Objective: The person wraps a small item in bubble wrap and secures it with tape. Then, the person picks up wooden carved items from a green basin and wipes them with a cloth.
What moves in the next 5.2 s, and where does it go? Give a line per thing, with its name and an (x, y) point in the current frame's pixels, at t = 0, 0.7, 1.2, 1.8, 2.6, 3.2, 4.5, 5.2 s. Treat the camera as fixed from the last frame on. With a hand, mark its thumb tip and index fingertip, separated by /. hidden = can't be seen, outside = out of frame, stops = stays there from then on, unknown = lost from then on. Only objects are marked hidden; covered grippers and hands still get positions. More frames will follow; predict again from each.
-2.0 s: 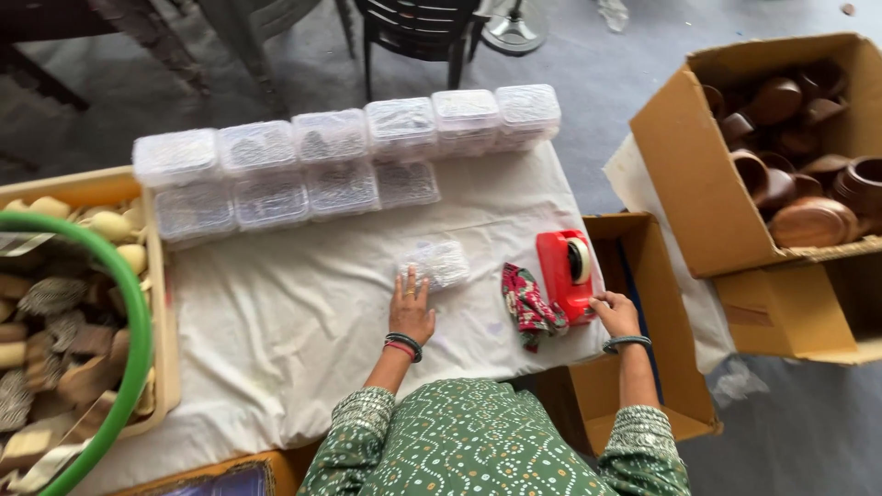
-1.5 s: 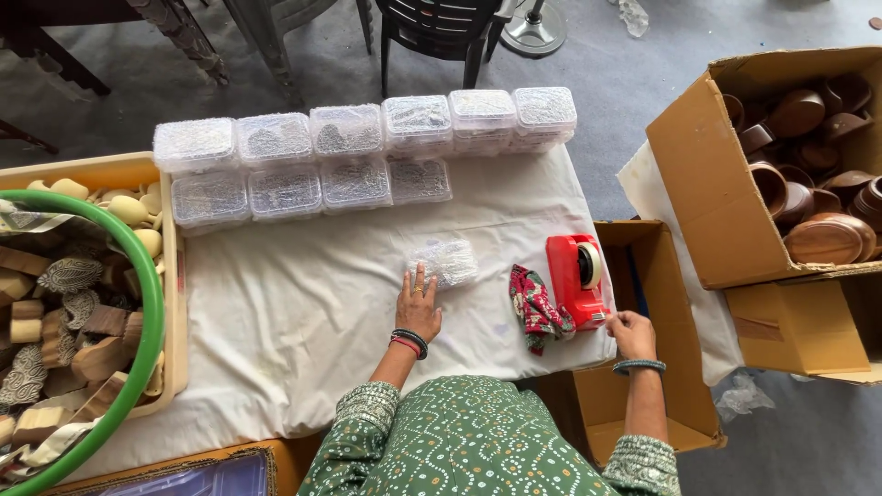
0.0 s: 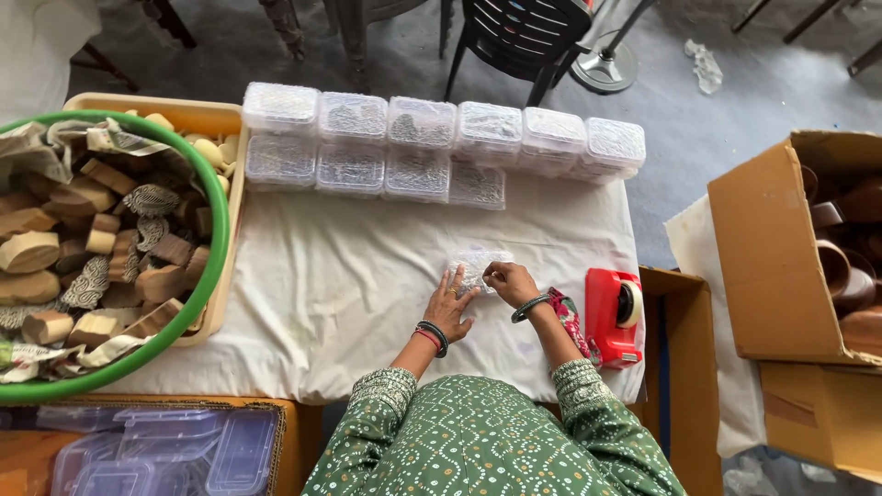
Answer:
bubble-wrapped clear plastic box: (481, 271) (481, 272) (482, 271) (485, 271) (476, 265) (477, 272) (475, 288) (470, 288)
left hand: (472, 320)/(479, 288) (473, 320)/(482, 289) (472, 321)/(479, 289) (476, 319)/(479, 295) (437, 254)/(441, 259) (455, 278)/(442, 275) (452, 293)/(450, 284) (447, 291)/(445, 282)
right hand: (485, 278)/(485, 274) (475, 273)/(475, 274) (473, 278)/(477, 277) (481, 278)/(506, 248) (514, 284)/(511, 259) (498, 278)/(506, 281) (499, 293)/(494, 303) (495, 298)/(493, 302)

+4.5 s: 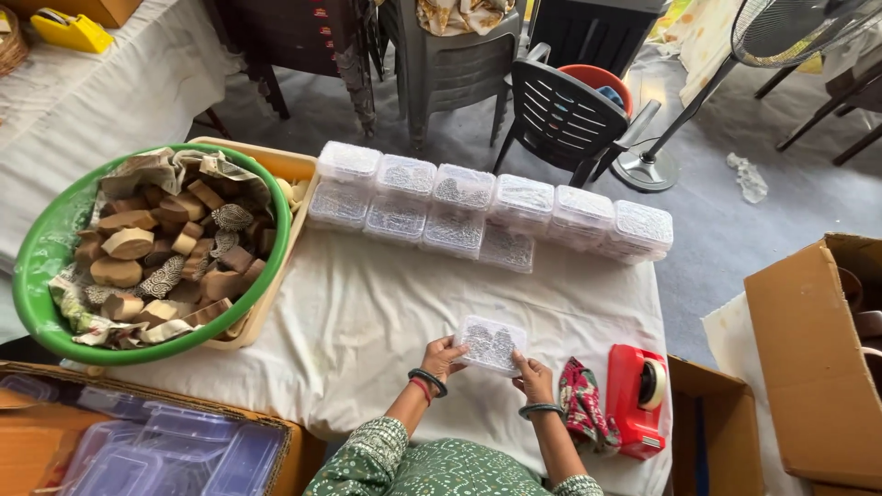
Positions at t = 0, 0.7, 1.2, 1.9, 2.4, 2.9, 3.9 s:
bubble-wrapped clear plastic box: (491, 344) (486, 344) (525, 274) (515, 246) (510, 243) stops
left hand: (467, 345)/(467, 337) (463, 342)/(463, 335) (443, 349)/(452, 354) stops
right hand: (514, 352)/(509, 363) (510, 357)/(508, 363) (549, 287)/(544, 293) (537, 252)/(534, 261) (529, 248)/(540, 255) (518, 258)/(538, 241) (493, 257)/(494, 233)

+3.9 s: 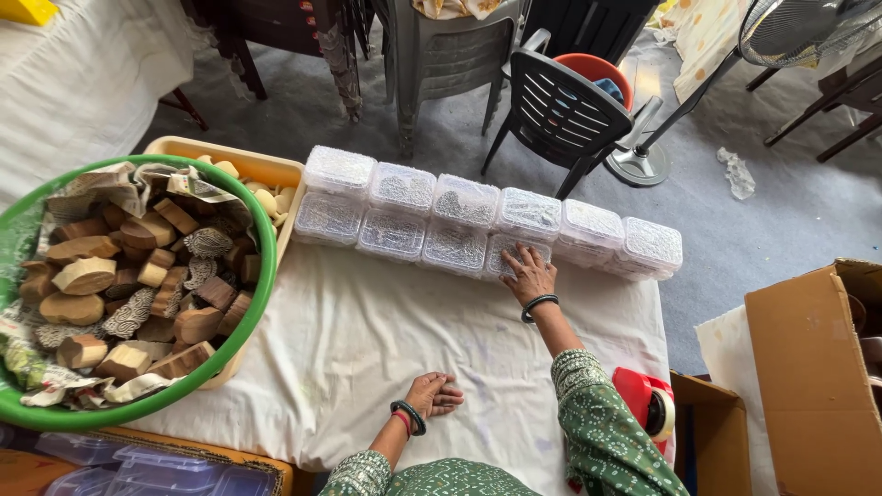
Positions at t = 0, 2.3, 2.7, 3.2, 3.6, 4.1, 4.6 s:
red floral cloth: hidden (544, 371) (548, 381) (542, 383) (481, 357) (489, 376) (477, 387)
carved wooden printing block: (128, 313) hidden (111, 274) (303, 308) (465, 336) (476, 329) (471, 331)
left hand: (442, 375)/(452, 378) (149, 294)/(136, 283) (121, 291)/(82, 279) (284, 305)/(303, 300) (462, 328)/(478, 328) (466, 328)/(488, 328) (458, 321)/(476, 322)
right hand: (500, 277)/(502, 250) (542, 371)/(552, 353) (534, 386)/(551, 365) (528, 398)/(538, 379) (482, 367)/(487, 353) (481, 386)/(483, 371) (479, 402)/(478, 389)

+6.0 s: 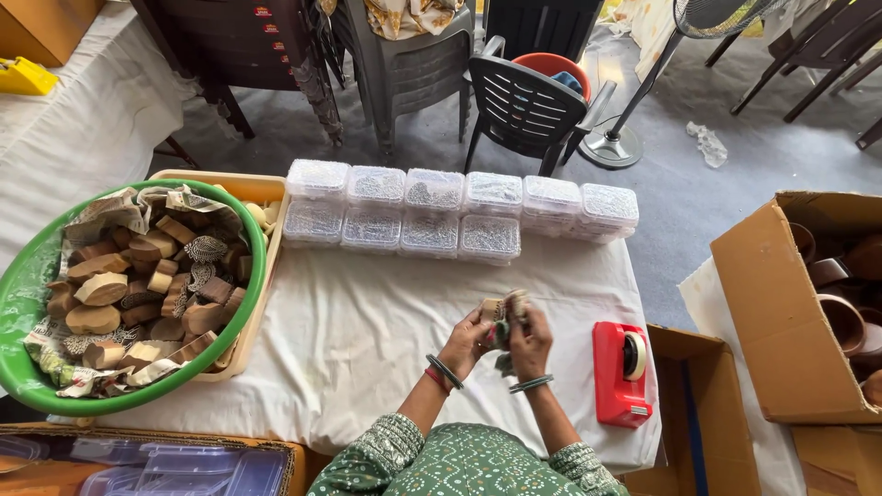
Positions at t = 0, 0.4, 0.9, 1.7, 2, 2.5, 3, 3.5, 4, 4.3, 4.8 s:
red floral cloth: (511, 324) (483, 321) (514, 334) (468, 334) (493, 319) (511, 314) (481, 335) (481, 346) (485, 324) (503, 320) (515, 333)
carved wooden printing block: (491, 314) (477, 329) (488, 329) (461, 317) (480, 325) (493, 335) (468, 302) (472, 307) (477, 307) (484, 315) (498, 316)
left hand: (485, 317)/(494, 302) (496, 344)/(491, 311) (494, 351)/(484, 287) (454, 303)/(470, 299) (475, 309)/(483, 305) (491, 321)/(490, 323) (453, 302)/(466, 303) (462, 308)/(471, 312) (476, 326)/(469, 303) (479, 332)/(479, 304) (487, 324)/(478, 301)
right hand: (512, 317)/(516, 306) (494, 344)/(489, 325) (514, 313)/(504, 308) (476, 349)/(478, 332) (495, 325)/(494, 312) (511, 315)/(518, 303) (495, 344)/(489, 331) (481, 353)/(478, 347) (488, 338)/(483, 323) (515, 322)/(511, 309) (509, 324)/(518, 307)

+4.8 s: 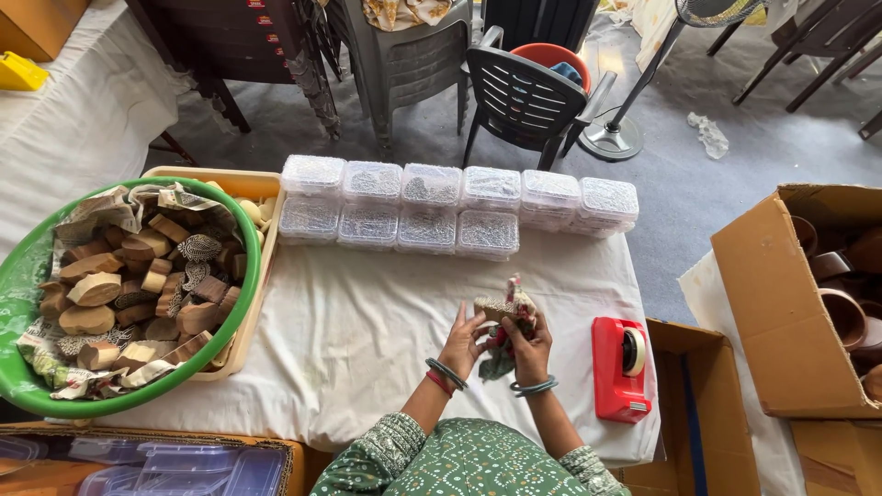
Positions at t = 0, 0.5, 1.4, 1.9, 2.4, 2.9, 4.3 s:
red floral cloth: (510, 328) (495, 326) (508, 318) (493, 342) (470, 310) (469, 313) (497, 340)
carved wooden printing block: (493, 311) (487, 320) (482, 322) (481, 312) (480, 312) (479, 306) (477, 321)
left hand: (482, 319)/(472, 296) (485, 320)/(485, 300) (481, 336)/(464, 296) (466, 308)/(477, 306) (481, 332)/(480, 313) (481, 334)/(479, 309) (463, 308)/(458, 306)
right hand: (504, 320)/(513, 302) (504, 311)/(505, 305) (510, 314)/(508, 309) (493, 330)/(489, 323) (489, 332)/(480, 311) (492, 335)/(482, 318) (478, 343)/(488, 320)

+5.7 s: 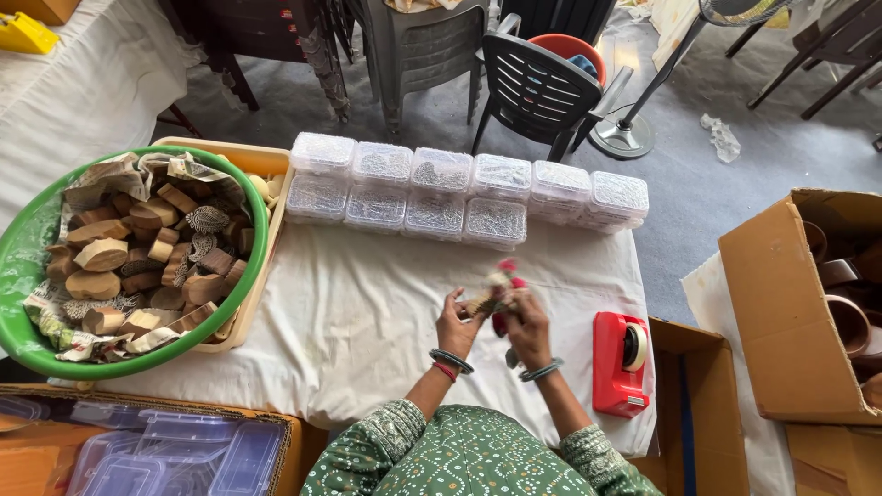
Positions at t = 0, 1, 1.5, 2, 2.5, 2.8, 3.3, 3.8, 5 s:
red floral cloth: (504, 298) (519, 328) (502, 350) (488, 298) (477, 309) (530, 314) (472, 312) (504, 328) (528, 327)
carved wooden printing block: (477, 306) (487, 304) (477, 300) (482, 320) (485, 312) (487, 308) (487, 312) (487, 316) (505, 311)
left hand: (484, 312)/(461, 287) (478, 304)/(468, 289) (469, 291)/(463, 274) (473, 294)/(491, 298) (464, 292)/(481, 286) (497, 318)/(495, 290) (484, 321)/(477, 310) (486, 300)/(492, 314) (494, 307)/(491, 301)
right hand: (507, 312)/(506, 295) (521, 313)/(516, 301) (500, 330)/(496, 322) (502, 323)/(494, 295) (493, 330)/(486, 309) (536, 299)/(534, 286) (491, 336)/(479, 316) (508, 309)/(505, 298) (531, 300)/(530, 296)

